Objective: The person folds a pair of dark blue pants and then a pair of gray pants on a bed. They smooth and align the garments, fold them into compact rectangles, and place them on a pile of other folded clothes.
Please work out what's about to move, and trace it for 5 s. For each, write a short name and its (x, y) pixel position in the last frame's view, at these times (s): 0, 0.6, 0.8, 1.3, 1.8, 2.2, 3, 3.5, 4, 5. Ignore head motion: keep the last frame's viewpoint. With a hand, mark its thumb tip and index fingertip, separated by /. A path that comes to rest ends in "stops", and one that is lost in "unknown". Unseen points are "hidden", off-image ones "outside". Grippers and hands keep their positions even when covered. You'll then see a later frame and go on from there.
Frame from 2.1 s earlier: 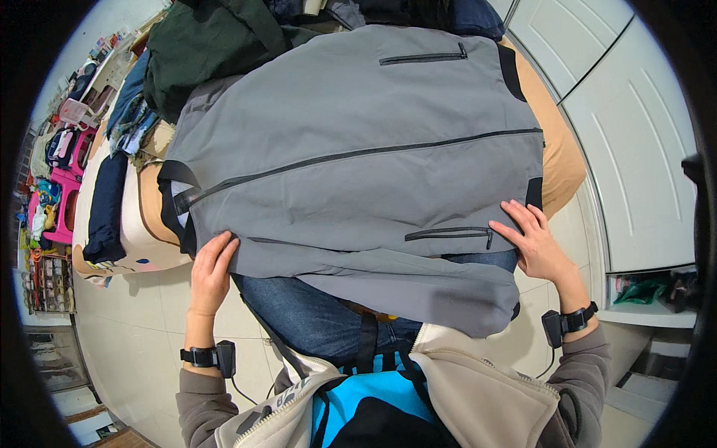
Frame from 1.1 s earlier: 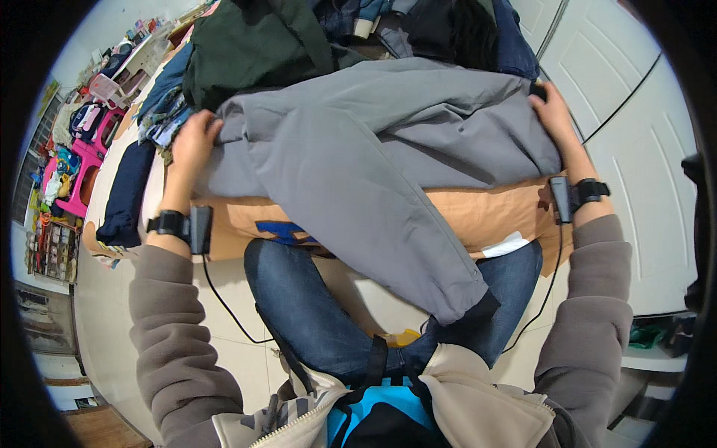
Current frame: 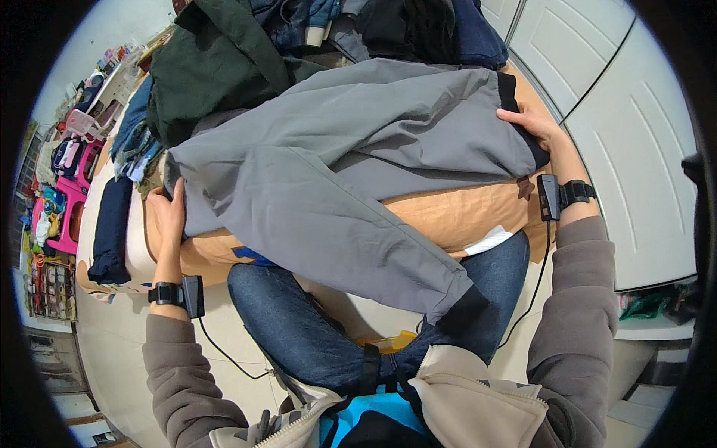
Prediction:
gray zip-up jacket with black trim: (353, 157) (373, 169) (371, 174) (364, 176) (368, 174) (368, 169) (352, 159) (345, 150) (345, 153) (359, 177)
left hand: (179, 179)/(162, 190) (196, 198)/(184, 194) (204, 198)/(198, 165) (232, 168)/(231, 162) (243, 143)/(245, 131) (246, 137)/(244, 131) (246, 165)/(232, 128) (214, 149)/(214, 154) (218, 164)/(220, 166) (242, 197)/(242, 187)
right hand: (496, 114)/(498, 116) (553, 132)/(556, 138) (545, 132)/(544, 107) (475, 100)/(464, 105) (439, 134)/(428, 115) (397, 287)/(413, 256) (399, 130)/(386, 97) (396, 110)/(415, 93) (385, 82)/(379, 59) (396, 134)/(407, 112)

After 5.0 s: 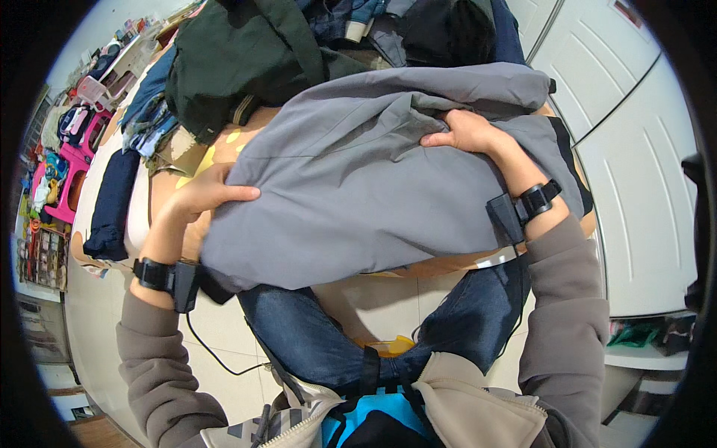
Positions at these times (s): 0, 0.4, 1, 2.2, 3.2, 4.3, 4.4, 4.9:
gray zip-up jacket with black trim: (381, 179) (378, 180) (380, 174) (378, 234) (385, 214) (396, 206) (400, 204) (392, 203)
left hand: (261, 186)/(258, 174) (284, 161)/(278, 143) (272, 136)/(255, 130) (321, 290)/(327, 277) (228, 228)/(226, 234) (208, 191)/(207, 195) (213, 185)/(206, 192) (233, 186)/(232, 176)
right hand: (422, 142)/(433, 121) (436, 99)/(446, 107) (527, 66)/(516, 51) (412, 203)/(374, 183) (412, 67)/(440, 61) (561, 73)/(564, 70) (571, 102)/(575, 91) (520, 137)/(521, 131)

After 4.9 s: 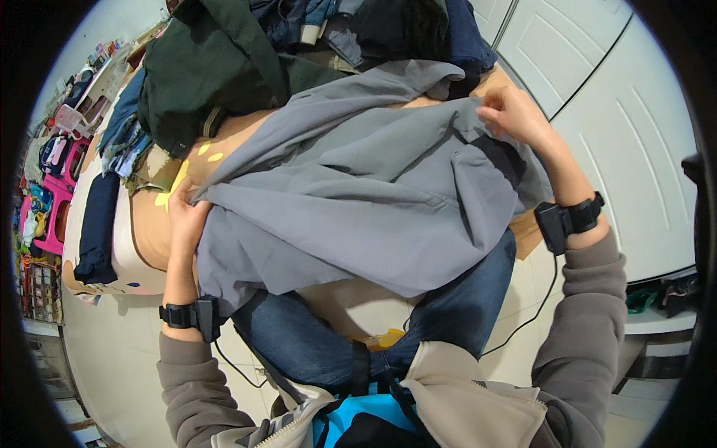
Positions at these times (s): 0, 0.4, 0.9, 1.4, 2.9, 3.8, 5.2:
gray zip-up jacket with black trim: (364, 196) (354, 190) (362, 180) (366, 180) (377, 174) (330, 186) (419, 171)
left hand: (208, 197)/(207, 188) (207, 197)/(206, 190) (201, 198)/(202, 194) (200, 195)/(201, 186) (202, 189)/(202, 198) (213, 189)/(212, 195) (306, 318)/(289, 292)
right hand: (483, 116)/(484, 110) (457, 73)/(450, 57) (573, 75)/(570, 62) (524, 57)/(535, 40) (526, 74)/(523, 63) (473, 86)/(460, 80) unknown

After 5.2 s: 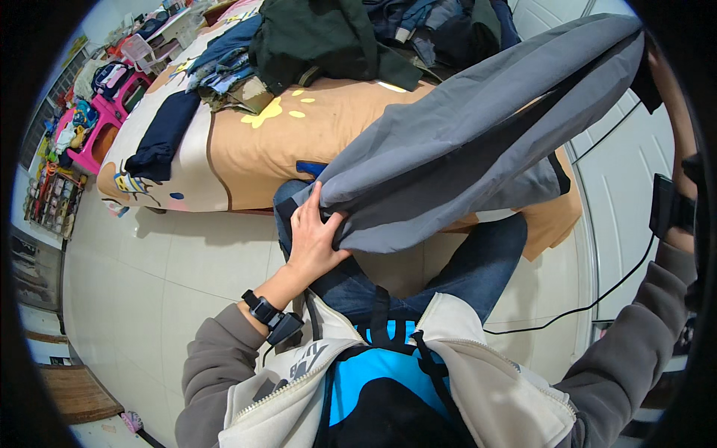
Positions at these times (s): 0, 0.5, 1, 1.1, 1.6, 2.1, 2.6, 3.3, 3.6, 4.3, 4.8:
gray zip-up jacket with black trim: (465, 146) (443, 128) (427, 92) (428, 85) (454, 70) (594, 103) (380, 169) (361, 220) (378, 202) (422, 149) (439, 147)
left hand: (347, 246)/(342, 216) (269, 162)/(273, 143) (224, 52)/(228, 25) (224, 33)/(228, 13) outside unknown

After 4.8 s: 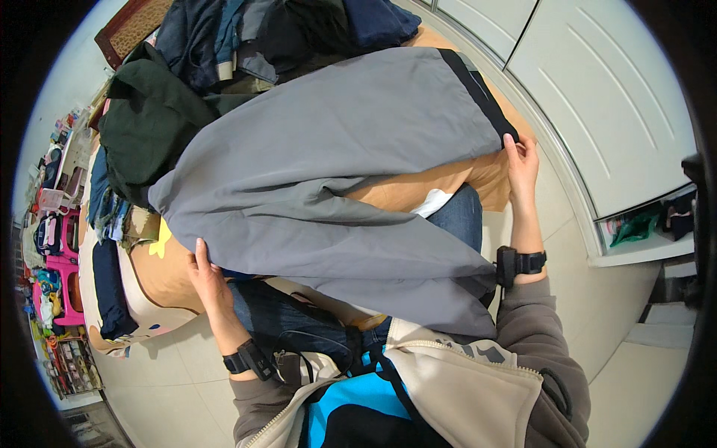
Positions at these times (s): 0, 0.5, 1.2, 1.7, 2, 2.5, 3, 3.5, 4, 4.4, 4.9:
gray zip-up jacket with black trim: (325, 174) (329, 179) (317, 177) (307, 194) (306, 192) (311, 188) (312, 183) (313, 184) (313, 180) (320, 180) (308, 176)
left hand: (195, 240)/(200, 239) (192, 244)/(201, 237) (161, 209)/(177, 205) (155, 216)/(164, 209) (168, 230)/(167, 230) (278, 250)/(270, 240) (327, 227)/(305, 211) (309, 229)/(313, 218) (316, 239)/(323, 228) (329, 249)/(325, 224) (311, 243)/(317, 212)
right hand: (504, 134)/(510, 134) (518, 67)/(520, 70) (469, 65)/(476, 73) (466, 57)/(458, 43) (434, 66)/(433, 52) (474, 106)/(480, 90) (477, 112)/(483, 113) (478, 65)/(480, 77) (489, 88)/(484, 94) (480, 72)/(483, 84) (441, 45)/(450, 45)

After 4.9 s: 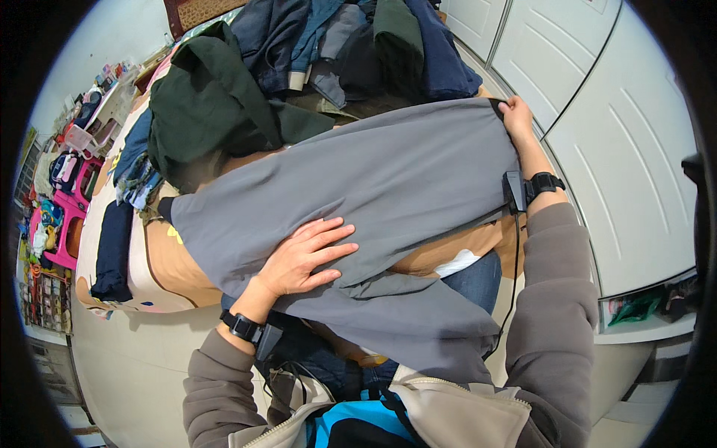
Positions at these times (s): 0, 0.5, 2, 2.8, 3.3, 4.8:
gray zip-up jacket with black trim: (347, 207) (353, 208) (334, 232) (335, 233) (334, 230) (357, 243)
left hand: (339, 274)/(354, 245) (342, 274)/(356, 244) (198, 229)/(202, 221) (285, 295)/(296, 287) (326, 302)/(329, 299) (301, 297)/(320, 291)
right hand: (494, 110)/(502, 111) (471, 182)/(469, 151) (437, 297)/(434, 265) (427, 298)/(419, 264) (410, 263)/(405, 262) (485, 353)/(487, 343)

